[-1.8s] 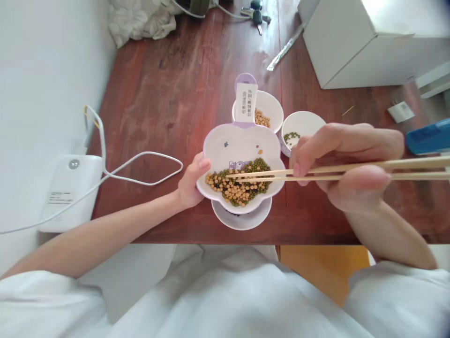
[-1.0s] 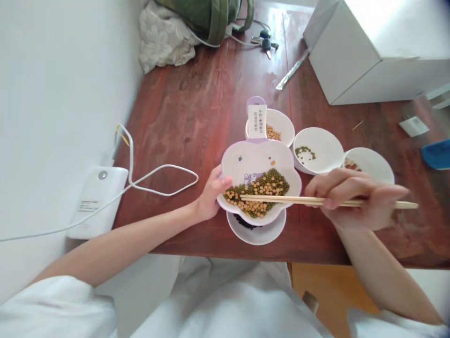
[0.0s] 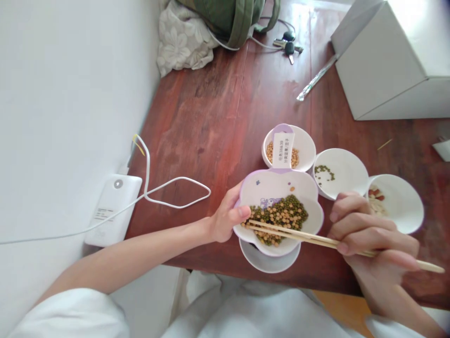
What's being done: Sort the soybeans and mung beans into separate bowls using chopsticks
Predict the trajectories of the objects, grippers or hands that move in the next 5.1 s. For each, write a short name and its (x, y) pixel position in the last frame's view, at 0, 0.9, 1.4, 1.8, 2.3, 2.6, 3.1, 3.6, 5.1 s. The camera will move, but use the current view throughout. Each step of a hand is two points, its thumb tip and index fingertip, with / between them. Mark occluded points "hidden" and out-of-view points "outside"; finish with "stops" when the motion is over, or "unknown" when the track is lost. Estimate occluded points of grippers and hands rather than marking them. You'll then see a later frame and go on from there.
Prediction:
pair of wooden chopsticks: (343, 246) (340, 235) (336, 239) (339, 243) (340, 240) (346, 238) (356, 243) (367, 238) (362, 247)
left hand: (253, 209)/(271, 182) (252, 206)/(268, 191) (253, 207)/(268, 192) (254, 206)/(269, 192) (255, 206)/(268, 190) (253, 205)/(266, 191) (253, 205)/(266, 190) (251, 203)/(266, 191) (257, 203)/(263, 192)
right hand: (407, 268)/(340, 254) (350, 251)/(329, 238) (344, 258)/(326, 244) (368, 265)/(329, 244) (374, 261)/(334, 241) (386, 257)/(342, 240) (385, 260)/(351, 245) (426, 252)/(369, 241) (393, 265)/(355, 249)

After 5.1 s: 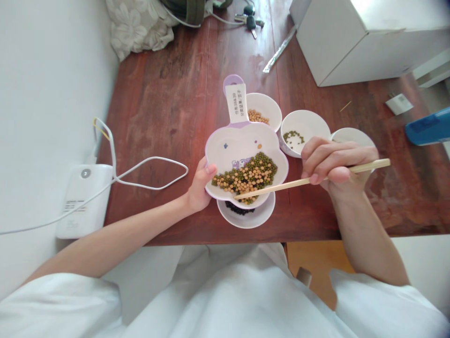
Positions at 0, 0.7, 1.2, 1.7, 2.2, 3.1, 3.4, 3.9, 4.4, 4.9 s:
right hand: (333, 182)/(311, 186) (338, 178)/(314, 183) (330, 182)/(311, 183) (329, 193)/(307, 188) (334, 192)/(312, 187) (347, 178)/(316, 181) (331, 184)/(310, 182) (321, 178)/(308, 181) (332, 184)/(311, 185) (329, 184)/(311, 187)

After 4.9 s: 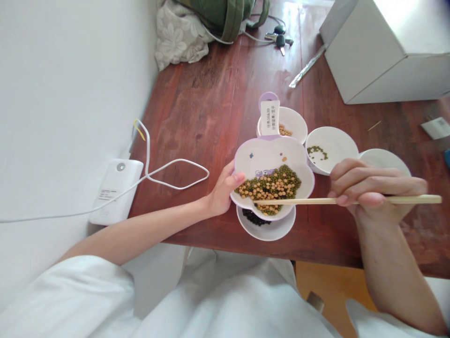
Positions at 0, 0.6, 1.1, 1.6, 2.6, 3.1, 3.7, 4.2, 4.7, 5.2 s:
pair of wooden chopsticks: (347, 201) (352, 202) (356, 200) (353, 200) (352, 201) (357, 203) (352, 201) (361, 195) (363, 202) (367, 207)
right hand: (363, 205)/(339, 205) (381, 209)/(346, 207) (389, 207)/(352, 203) (382, 211)/(344, 205) (401, 213)/(345, 206) (416, 211)/(347, 208) (426, 200)/(352, 207) (443, 194)/(359, 203) (430, 207)/(356, 210) outside/(366, 213)

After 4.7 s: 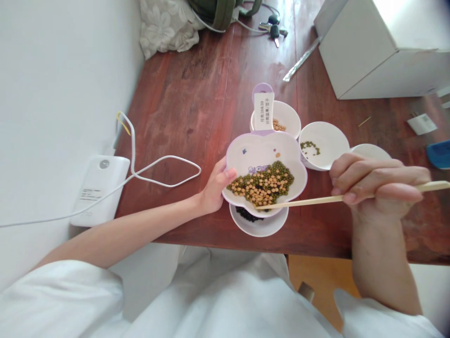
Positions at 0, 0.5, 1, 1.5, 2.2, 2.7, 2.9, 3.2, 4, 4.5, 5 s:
pair of wooden chopsticks: (353, 197) (357, 202) (357, 198) (356, 200) (351, 197) (348, 200) (351, 199) (344, 201) (342, 200) (337, 193) (335, 178)
left hand: (235, 169)/(250, 162) (236, 168)/(250, 160) (235, 168)/(251, 161) (236, 168)/(252, 159) (235, 167)/(251, 157) (237, 167)/(252, 159) (236, 166)/(253, 156) (233, 168)/(253, 154) (228, 171)/(246, 159) stops
right hand: (416, 201)/(346, 205) (442, 203)/(355, 208) outside/(355, 205) outside/(359, 206) (409, 201)/(343, 204) (382, 207)/(340, 203) (373, 209)/(338, 205) (370, 213)/(334, 210) (379, 208)/(337, 208) (384, 193)/(338, 200) (417, 147)/(351, 179)

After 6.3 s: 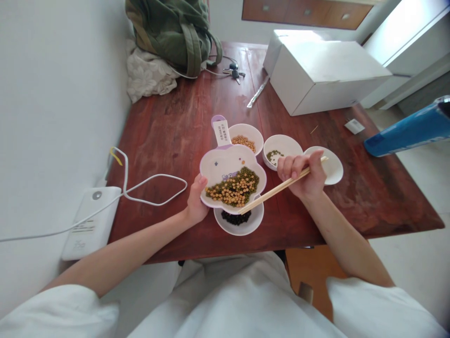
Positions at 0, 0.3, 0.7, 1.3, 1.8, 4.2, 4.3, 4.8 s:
pair of wooden chopsticks: (283, 185) (283, 185) (282, 185) (305, 184) (331, 166) hidden (350, 142) (342, 122)
left hand: (206, 174)/(221, 167) (207, 173)/(221, 167) (207, 173)/(221, 169) (207, 172)/(220, 171) (209, 172)/(221, 168) (207, 173)/(220, 173) (208, 173)/(220, 173) (207, 173)/(219, 177)
right hand: (324, 148)/(295, 182) (327, 148)/(294, 181) (334, 145)/(295, 180) (339, 133)/(319, 136) (331, 137)/(313, 126) unknown

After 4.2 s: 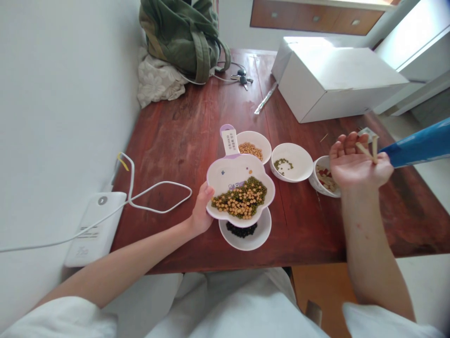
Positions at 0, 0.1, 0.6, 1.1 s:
pair of wooden chopsticks: hidden (365, 153) (358, 133) hidden

